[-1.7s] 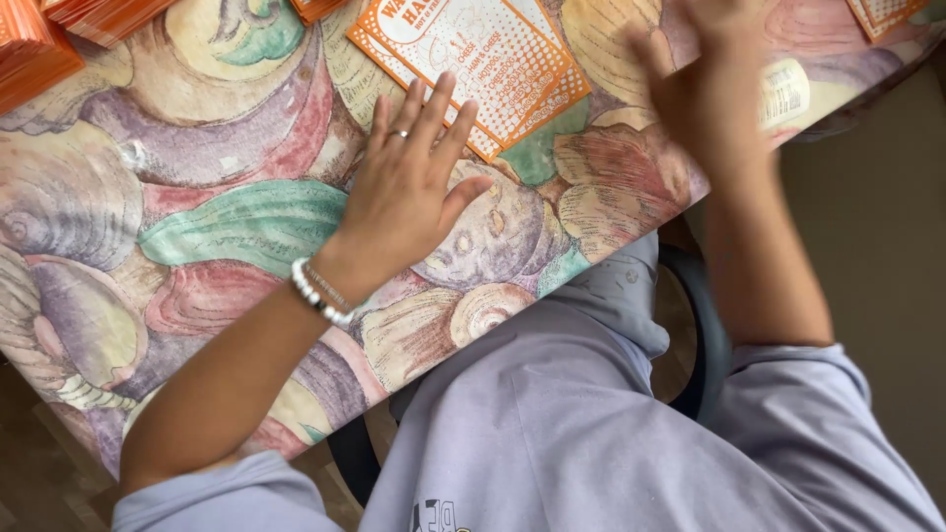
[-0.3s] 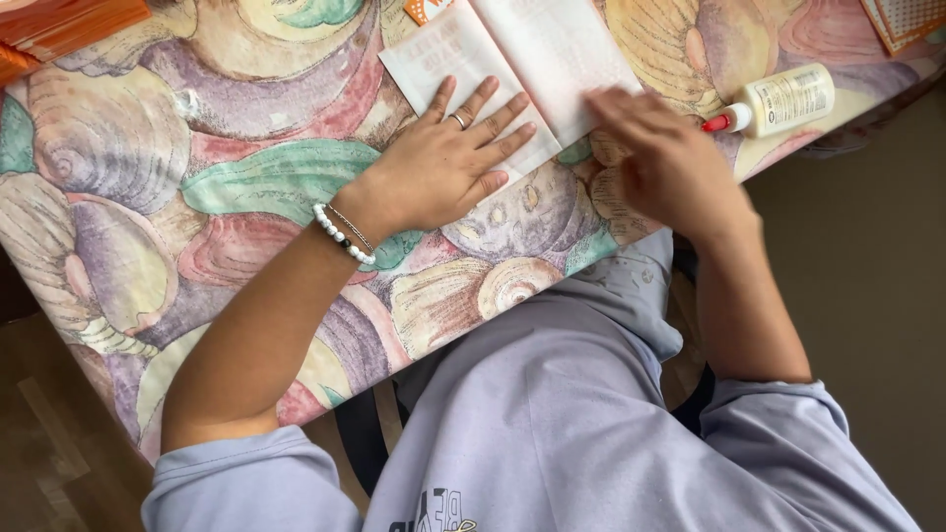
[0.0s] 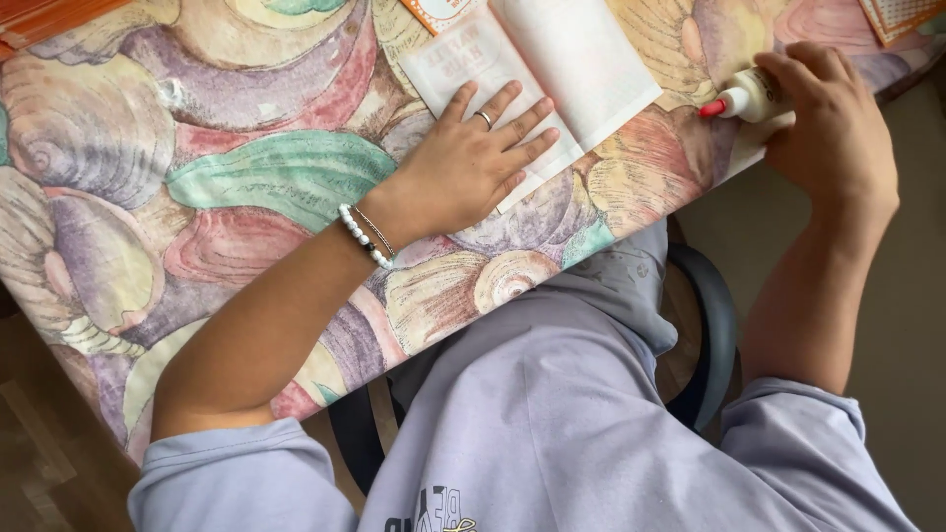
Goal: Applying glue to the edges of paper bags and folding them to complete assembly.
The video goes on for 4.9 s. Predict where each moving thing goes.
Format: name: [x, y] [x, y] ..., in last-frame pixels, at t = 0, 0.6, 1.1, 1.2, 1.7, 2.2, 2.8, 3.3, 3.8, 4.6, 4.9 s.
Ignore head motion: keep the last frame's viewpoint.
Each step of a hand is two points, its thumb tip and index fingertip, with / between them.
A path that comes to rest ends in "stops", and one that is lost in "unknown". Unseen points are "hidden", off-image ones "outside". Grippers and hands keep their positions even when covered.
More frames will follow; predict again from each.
white glue bottle with red tip: [769, 90] [907, 45] [760, 128] [730, 145] [605, 159] [582, 182] [594, 186] [587, 193] [600, 189] [627, 173] [685, 134]
orange and white Waffle Haus paper bag: [532, 74] [540, 76] [534, 69] [538, 70] [536, 81] [540, 88] [538, 90] [541, 90] [541, 94] [543, 92] [550, 96]
left hand: [529, 175]/[558, 133] [513, 154]/[544, 113] [508, 177]/[549, 129] [509, 179]/[551, 136] [509, 193]/[550, 137] [510, 197]/[548, 139] [507, 196]/[547, 138] stops
right hand: [783, 132]/[764, 58] [932, 74]/[914, 67] unknown

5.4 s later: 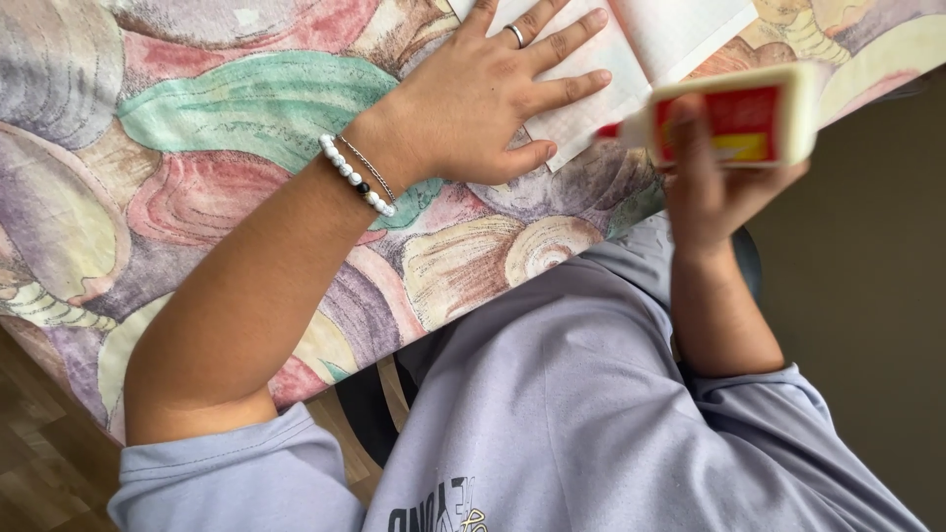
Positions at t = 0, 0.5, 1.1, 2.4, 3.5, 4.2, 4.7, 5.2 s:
white glue bottle with red tip: [721, 123] [907, 60] [853, 138] [727, 161] [781, 133] [822, 98] [868, 73] [908, 50]
orange and white Waffle Haus paper bag: [621, 24] [585, 41] [595, 25] [609, 37] [603, 33] [604, 27] [604, 29] [601, 34]
left hand: [556, 148]/[609, 75] [576, 119]/[610, 67] [683, 87]/[733, 22] [618, 166]/[656, 109] stops
right hand: [690, 97]/[744, 105] outside/[893, 61] [830, 116]/[905, 95] [687, 148]/[742, 152] [748, 113]/[834, 116] [800, 75]/[874, 85] [843, 54]/[892, 76] [896, 18]/[873, 54]

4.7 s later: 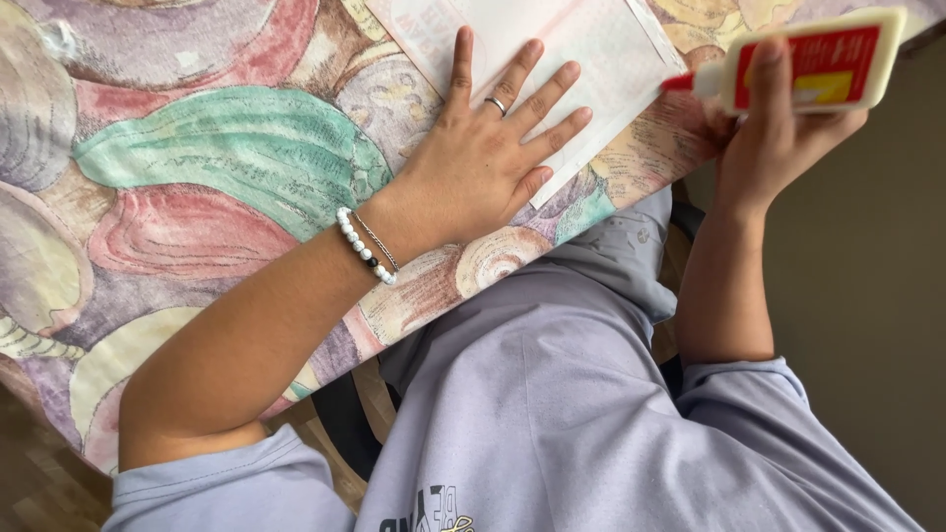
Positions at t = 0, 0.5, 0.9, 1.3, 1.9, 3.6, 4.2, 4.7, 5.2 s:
white glue bottle with red tip: [800, 68] [831, 46] [845, 21] [855, 24] stops
orange and white Waffle Haus paper bag: [529, 44] [526, 50] [534, 60] [563, 73] [578, 134] [580, 58] [592, 32] [574, 51] [580, 43]
left hand: [557, 176]/[593, 114] [555, 175]/[591, 116] [526, 175]/[579, 147] [515, 173]/[575, 175] [466, 11]/[495, 55] [505, 49]/[516, 62] [510, 55]/[517, 38] [509, 59]/[514, 52] [496, 58]/[504, 64]
right hand: [770, 52]/[823, 69] [811, 15]/[799, 50] outside [623, 15]/outside [640, 136]/[663, 107] [924, 56]/outside outside unknown

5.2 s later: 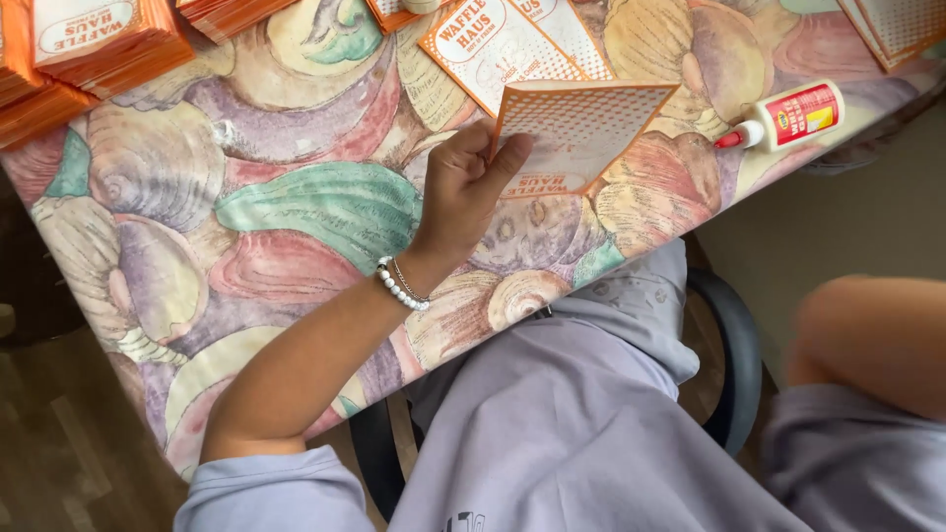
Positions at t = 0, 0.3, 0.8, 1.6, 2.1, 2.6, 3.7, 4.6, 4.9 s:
orange and white Waffle Haus paper bag: [573, 136] [554, 130] [544, 142] [532, 129] [601, 139] [600, 155] [594, 154] [603, 212] [585, 218]
left hand: [514, 146]/[520, 150] [510, 140]/[499, 170] [507, 131]/[508, 108] [440, 94]/[447, 56] [491, 120]/[492, 116] [495, 123]/[493, 113] [492, 119]/[494, 114] [522, 197]/[522, 154] [540, 289]/[543, 222]
right hand: [811, 162]/[898, 49] [584, 127]/outside [582, 124]/[685, 12] [595, 157]/[670, 35] [704, 132]/[807, 37] [716, 117]/[811, 39] [729, 106]/[801, 47] [638, 127]/[637, 105] [597, 165]/[594, 158]

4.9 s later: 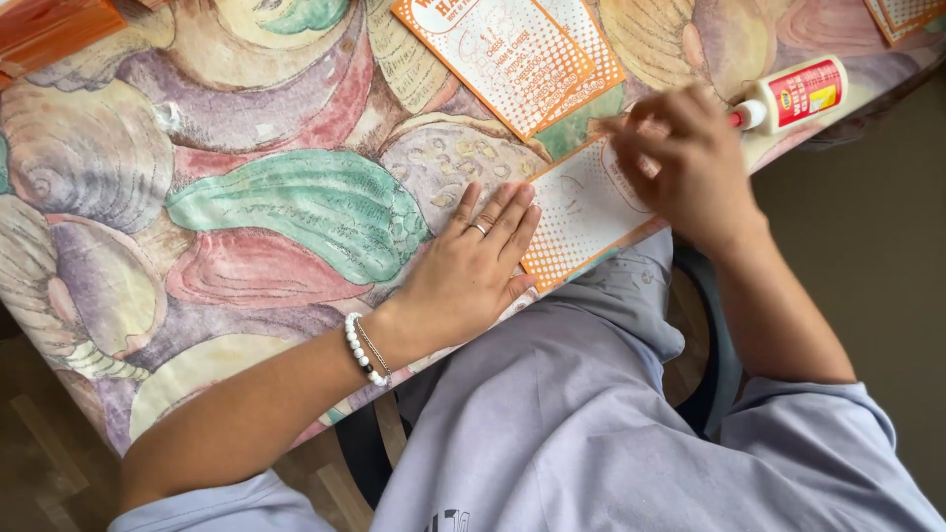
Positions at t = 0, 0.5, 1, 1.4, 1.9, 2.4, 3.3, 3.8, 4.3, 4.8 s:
white glue bottle with red tip: [798, 95] [798, 95] [798, 95] [798, 95] [798, 95] [798, 95] [798, 95] [798, 95] [801, 93] [784, 157]
orange and white Waffle Haus paper bag: [588, 207] [586, 206] [607, 208] [776, 67] [843, 33] outside stops
orange and white Waffle Haus paper bag: [495, 44] [495, 44] [495, 44] [495, 44] [495, 44] [495, 44] [450, 106] [503, 103] [523, 121] [520, 131]
left hand: [537, 281]/[541, 208] [530, 285]/[537, 212] [562, 314]/[575, 240] [557, 319]/[578, 254] [545, 289]/[568, 227] [528, 219]/[537, 161] [460, 124]/[478, 75] [506, 184]/[528, 123] [519, 204]/[549, 155] [499, 235]/[536, 164]
right hand: [600, 146]/[596, 138] [630, 129]/[608, 130] [657, 259]/[718, 183] [842, 87]/[876, 27] unknown

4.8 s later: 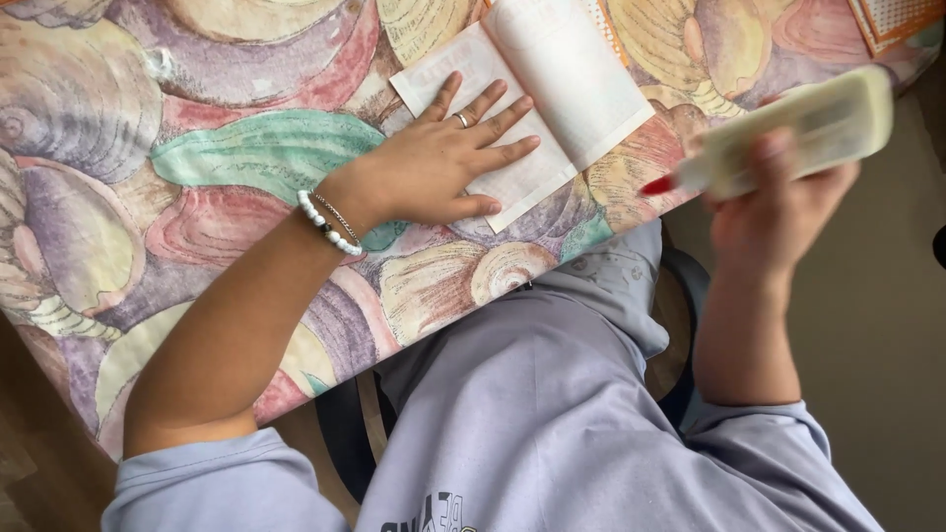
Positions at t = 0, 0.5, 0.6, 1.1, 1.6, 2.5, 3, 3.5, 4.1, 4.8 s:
white glue bottle with red tip: [786, 136] [560, 206] [572, 197] [563, 206] [571, 205] [616, 176] [626, 168] [628, 176] [664, 154] [828, 155]
orange and white Waffle Haus paper bag: [526, 103] [530, 102] [530, 102] [529, 104] [529, 103] [533, 103] [535, 104] [536, 105] [536, 106] [492, 121]
right hand: [771, 136]/[796, 101] [527, 209]/[551, 184] [540, 195]/[563, 178] [538, 203]/[560, 189] [545, 203]/[572, 189] [595, 166]/[621, 166] [605, 158]/[628, 163] [616, 166]/[659, 164] [648, 142]/[680, 143] [871, 160]/[818, 142]

